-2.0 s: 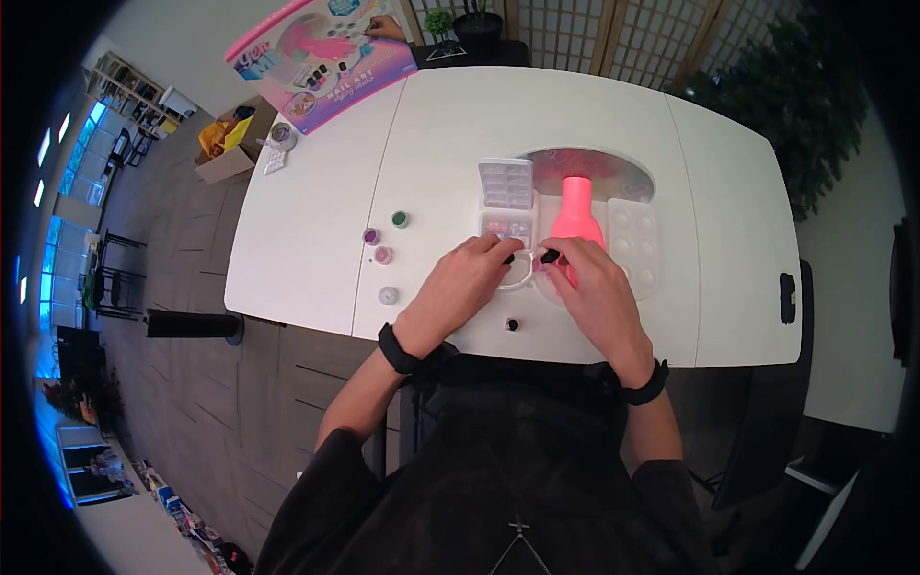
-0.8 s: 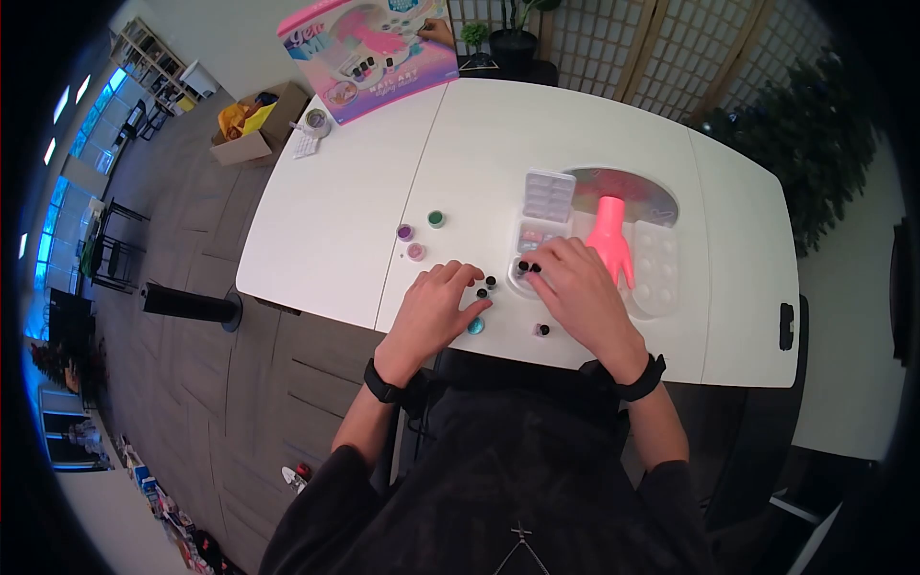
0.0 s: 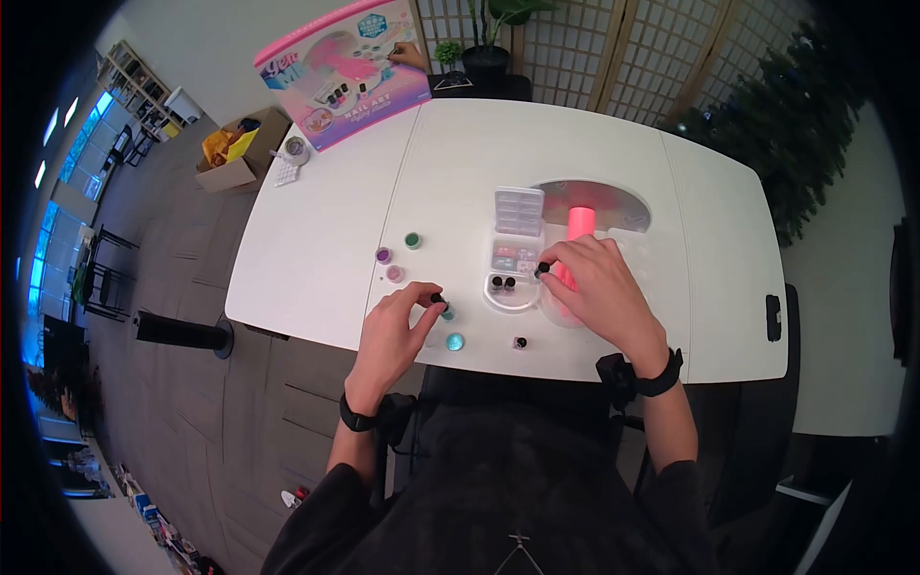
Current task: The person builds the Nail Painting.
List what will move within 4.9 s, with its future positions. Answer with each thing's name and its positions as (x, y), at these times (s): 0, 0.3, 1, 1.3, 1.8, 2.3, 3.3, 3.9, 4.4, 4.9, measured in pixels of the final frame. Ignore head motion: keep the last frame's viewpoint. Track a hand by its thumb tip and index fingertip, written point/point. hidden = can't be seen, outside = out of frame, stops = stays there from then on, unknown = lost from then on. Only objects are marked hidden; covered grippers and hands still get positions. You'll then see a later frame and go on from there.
teal nail polish bottle: (441, 306) (459, 316) (575, 345) (618, 352) (611, 339) stops
purple glitter jar: (384, 254) (384, 254) (384, 254) (384, 254) (384, 254) (384, 254) (590, 326) (625, 246) stops
left hand: (440, 303)/(435, 287) (456, 316)/(451, 296) (559, 363)/(570, 328) (517, 353)/(520, 319) (521, 344)/(524, 315) (379, 279)/(378, 256) (576, 335)/(603, 294) (492, 326)/(497, 284) (446, 310)/(453, 283) (409, 244)/(402, 222)
right hand: (546, 275)/(549, 263) (530, 279)/(534, 267) (578, 355)/(580, 332) (616, 358)/(621, 341) (610, 350)/(621, 322) (564, 382)/(570, 356) (582, 335)/(595, 300) (626, 250)/(627, 238) (626, 248)/(621, 236) (625, 252)/(626, 227)

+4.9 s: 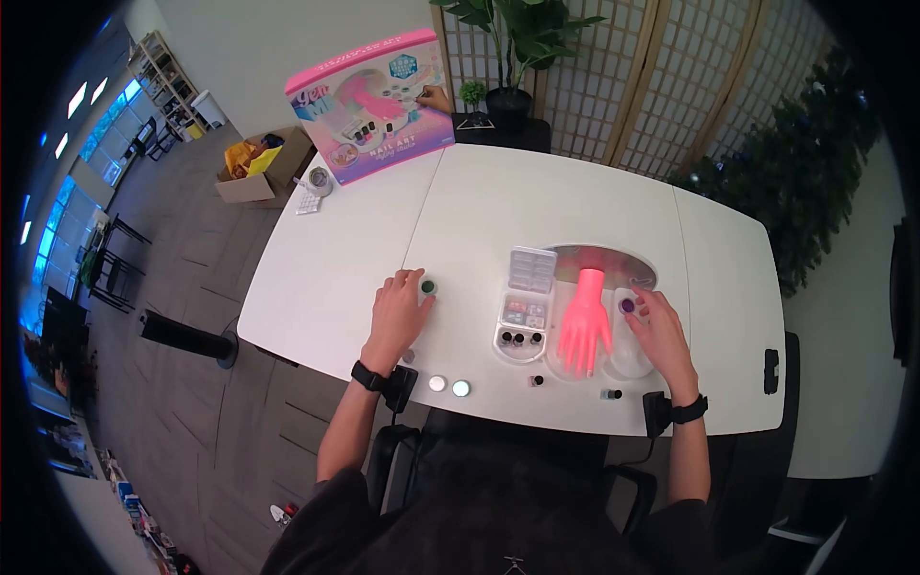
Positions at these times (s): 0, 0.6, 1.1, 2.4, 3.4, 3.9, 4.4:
green glitter jar: (427, 286) (526, 363) (640, 344) (647, 306) stops
pink glitter jar: (412, 319) (412, 319) (412, 319) (412, 319) (564, 422) (630, 329) hidden
left hand: (424, 290)/(419, 269) (523, 375)/(534, 339) (571, 400)/(584, 351) (410, 333)/(402, 307) (551, 424)/(581, 355) (434, 374)/(439, 337) (451, 400)/(454, 373)
right hand: (630, 312)/(632, 288) (577, 382)/(583, 353) (639, 352)/(648, 335) (653, 328)/(660, 301) (578, 434)/(566, 409) (627, 335)/(632, 321) (628, 329)/(631, 321)

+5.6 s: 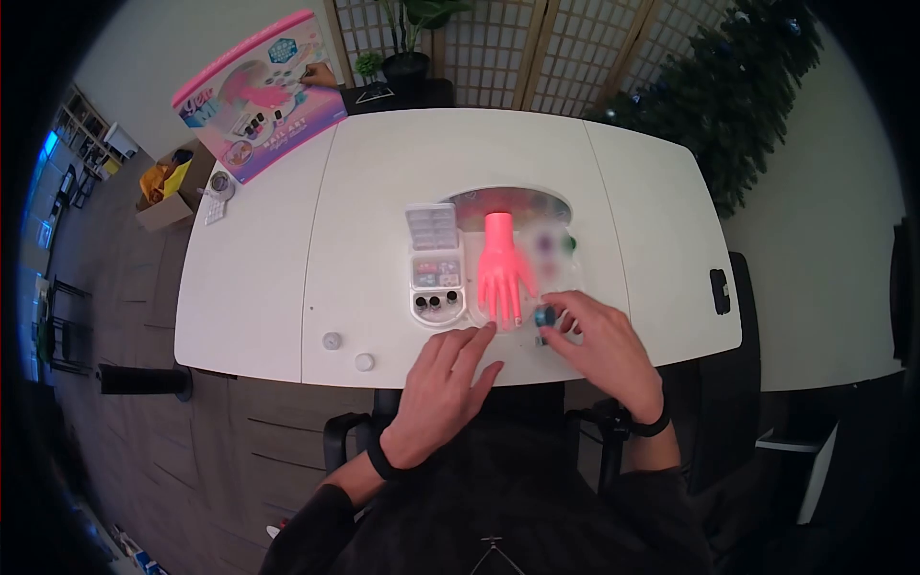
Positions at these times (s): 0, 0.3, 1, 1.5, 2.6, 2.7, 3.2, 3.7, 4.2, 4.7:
blue glitter jar: (545, 316) (575, 266) stops
silver glitter jar: (332, 341) (332, 341) (332, 341) (371, 331) (557, 292) stops
white glitter jar: (364, 361) (364, 361) (364, 361) (364, 361) (364, 361) (364, 361) (368, 362) (460, 355) (589, 306) (577, 291)
left hand: (493, 362)/(497, 322) (376, 365)/(371, 340) (329, 357)/(313, 333) (372, 341)/(361, 313) (390, 363)/(384, 331) (371, 371)/(362, 341) (374, 370)/(366, 347) (460, 367)/(455, 327) (533, 393)/(549, 352) (465, 381)/(467, 340)
right hand: (543, 329)/(548, 299) (575, 273)/(581, 254) (570, 269)/(571, 254) (553, 298)/(555, 276) (561, 298)/(559, 279) (559, 298)/(555, 278) (553, 301)/(550, 279) (526, 362)/(526, 330) (587, 320)/(588, 294) (579, 295)/(581, 280)

